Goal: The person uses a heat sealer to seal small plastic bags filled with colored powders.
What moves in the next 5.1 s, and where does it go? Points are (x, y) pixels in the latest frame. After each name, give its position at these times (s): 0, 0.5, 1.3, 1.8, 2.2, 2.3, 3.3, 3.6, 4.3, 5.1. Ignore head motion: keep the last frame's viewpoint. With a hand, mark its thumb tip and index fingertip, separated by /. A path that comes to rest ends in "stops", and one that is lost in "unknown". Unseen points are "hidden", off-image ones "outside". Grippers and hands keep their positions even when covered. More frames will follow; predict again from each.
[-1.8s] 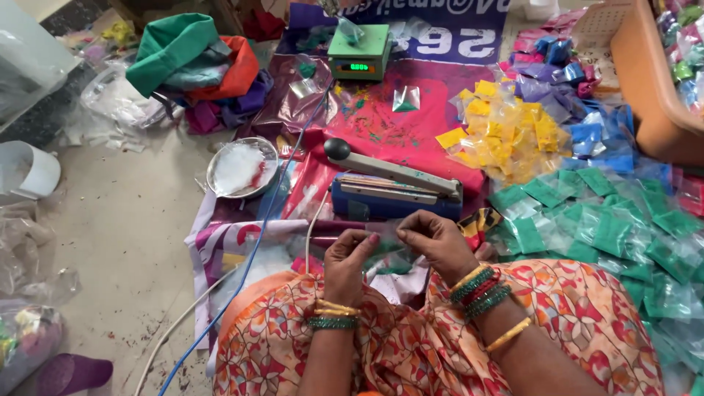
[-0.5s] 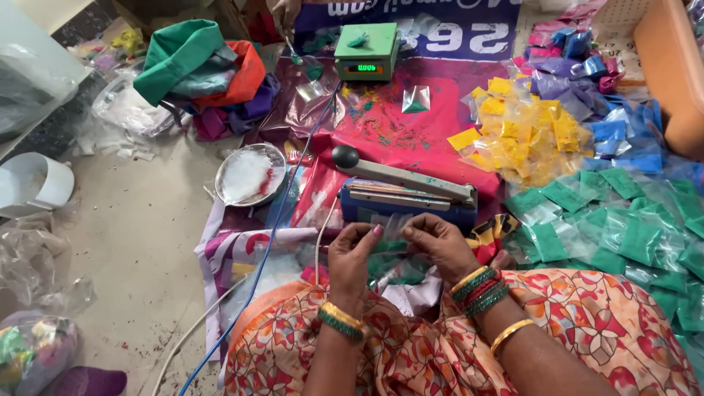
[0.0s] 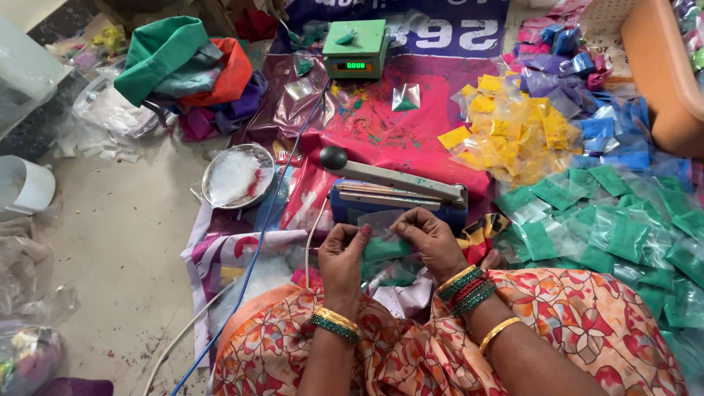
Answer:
small bag of green powder: (382, 239) (384, 238) (383, 228) (378, 211) (381, 202) (385, 201) (393, 204) (394, 206) stops
left hand: (365, 228)/(365, 233) (376, 231)/(375, 231) (368, 220)/(367, 222) (349, 162)/(323, 147) (352, 128)/(332, 112) (357, 132)/(333, 120) (340, 149)/(332, 152) (337, 149)/(331, 146) (354, 150)/(331, 131) (377, 210)/(377, 209)
right hand: (402, 226)/(399, 225) (402, 229)/(399, 230) (393, 241)/(389, 240) (382, 221)/(381, 224) (386, 209)/(383, 211) (388, 207)/(386, 207) (394, 209)/(393, 217) (397, 226)/(396, 227) (395, 219)/(395, 221) (400, 211)/(398, 209)

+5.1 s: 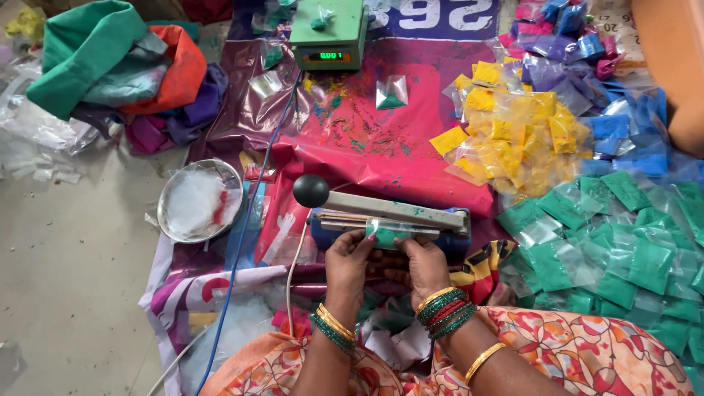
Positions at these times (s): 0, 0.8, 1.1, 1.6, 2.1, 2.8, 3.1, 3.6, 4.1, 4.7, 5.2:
small bag of green powder: (388, 232) (375, 282) (374, 296) (391, 301) (396, 298) (384, 301) (395, 306) (387, 298) (525, 232) hidden hidden
small bag of green powder: (321, 19) (321, 19) (321, 19) (321, 19) (321, 19) (321, 19) (321, 19) (321, 19) (321, 19) (321, 19) (386, 113)
small bag of green powder: (392, 92) (392, 92) (392, 92) (392, 92) (392, 92) (392, 92) (392, 92) (392, 92) (392, 92) (392, 92) (395, 120)
left hand: (372, 236)/(371, 233) (368, 279)/(366, 273) (360, 303)/(357, 299) (368, 312)/(366, 309) (388, 328)/(386, 323) (374, 311)/(373, 303) (377, 310)/(374, 304) (383, 312)/(377, 302) (381, 303)/(370, 288) (380, 283)/(386, 280) (398, 318)/(397, 305)
right hand: (399, 239)/(395, 234) (385, 277)/(385, 275) (393, 293)/(390, 291) (404, 304)/(403, 300) (408, 292)/(409, 290) (401, 307)/(401, 303) (403, 308)/(405, 301) (403, 300)/(402, 295) (551, 237)/(555, 227) (437, 157)/(440, 137) (372, 119)/(389, 76)

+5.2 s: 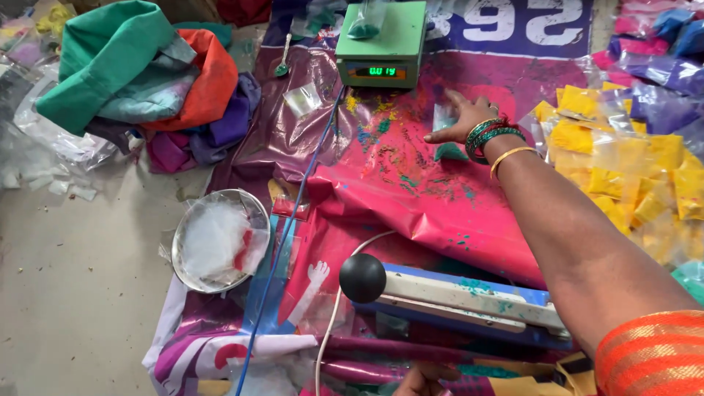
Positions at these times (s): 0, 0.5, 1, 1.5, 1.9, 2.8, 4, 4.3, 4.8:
small bag of green powder: (448, 136) (455, 147) outside outside outside outside outside outside outside
small bag of green powder: (462, 148) (457, 176) outside outside stops
left hand: (446, 384)/(445, 366) (439, 373)/(443, 360) (427, 381)/(414, 340) (399, 358)/(398, 352) (393, 374)/(395, 363) outside (420, 392)/(423, 387) outside (397, 393)/outside
right hand: (428, 141)/(451, 91) (460, 154)/(466, 148) outside outside/(457, 392) (479, 394)/(473, 374) (463, 379)/(463, 378) outside/(458, 393) outside/(454, 395) (456, 389)/(447, 388)

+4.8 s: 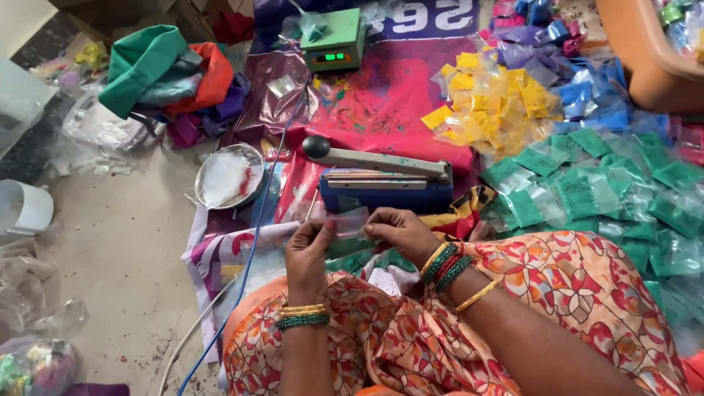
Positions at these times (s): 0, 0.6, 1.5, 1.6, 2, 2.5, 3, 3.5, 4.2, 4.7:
small bag of green powder: (349, 234) (368, 233) (377, 197) (377, 203) (370, 210) (376, 192) (382, 185) (381, 192) stops
left hand: (331, 224)/(333, 226) (357, 220)/(351, 229) (341, 210)/(327, 197) (344, 214)/(329, 200) (329, 192)/(316, 180) (335, 109)/(318, 106) (326, 134)/(315, 136) (325, 138)/(310, 137) (337, 136)/(317, 139) (345, 202)/(335, 198)
right hand: (370, 227)/(367, 231) (376, 219)/(374, 222) (392, 204)/(388, 202) (390, 210)/(391, 211) (382, 216)/(384, 217) (386, 198)/(385, 201) (391, 192)/(389, 196) (395, 211)/(395, 209) (394, 213)/(400, 211) (396, 198)/(391, 204)

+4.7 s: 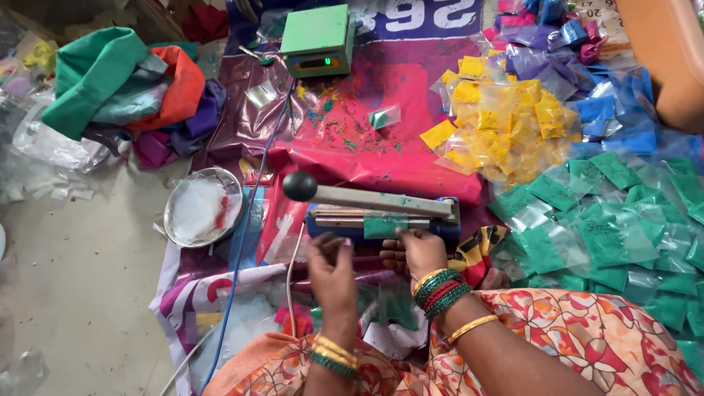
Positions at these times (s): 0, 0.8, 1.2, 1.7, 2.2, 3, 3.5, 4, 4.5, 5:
small bag of green powder: (385, 224) (385, 220) (379, 231) (371, 268) (376, 280) hidden hidden hidden hidden hidden
small bag of green powder: (397, 305) (397, 305) (397, 305) (397, 305) (397, 305) (402, 288) (394, 283) (387, 282) (363, 265) (364, 260)
left hand: (344, 241)/(332, 234) (368, 221)/(367, 222) (368, 232)/(365, 223) (359, 272)/(359, 270) (347, 295)/(355, 287) (382, 290)/(386, 278) (380, 283)/(376, 267) (369, 282)/(371, 281) (343, 274)/(345, 276) (343, 274)/(342, 274)
right hand: (401, 228)/(396, 234) (400, 220)/(396, 214) (389, 235)/(386, 231) (387, 255)/(387, 253) (386, 269)/(386, 267) (420, 298)/(393, 275) (408, 293)/(408, 284) (417, 286)/(410, 280) (388, 304)/(390, 296) (395, 286)/(392, 284)

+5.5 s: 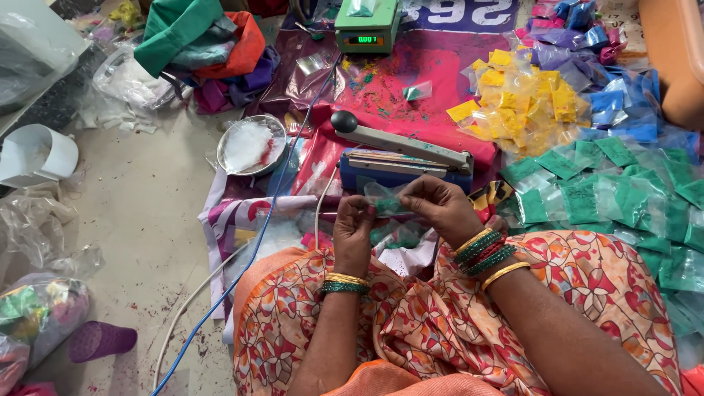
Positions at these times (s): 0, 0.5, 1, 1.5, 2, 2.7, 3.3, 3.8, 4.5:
small bag of green powder: (385, 200) (389, 219) (394, 212) (385, 208) (385, 200) (382, 184) (394, 178) (398, 177) (400, 180)
left hand: (372, 208)/(370, 201) (375, 209)/(378, 203) (379, 209)/(382, 208) (369, 204)/(372, 201) (354, 199)/(342, 185) (361, 98)/(339, 85) (371, 115)/(342, 104) (361, 123)/(340, 116) (366, 124)/(345, 124)
right hand: (406, 200)/(405, 201) (405, 211)/(405, 209) (407, 204)/(408, 205) (396, 218)/(393, 214) (396, 209)/(394, 207) (390, 188)/(389, 189) (402, 181)/(400, 179) (404, 178)/(404, 181) (405, 201)/(409, 199)

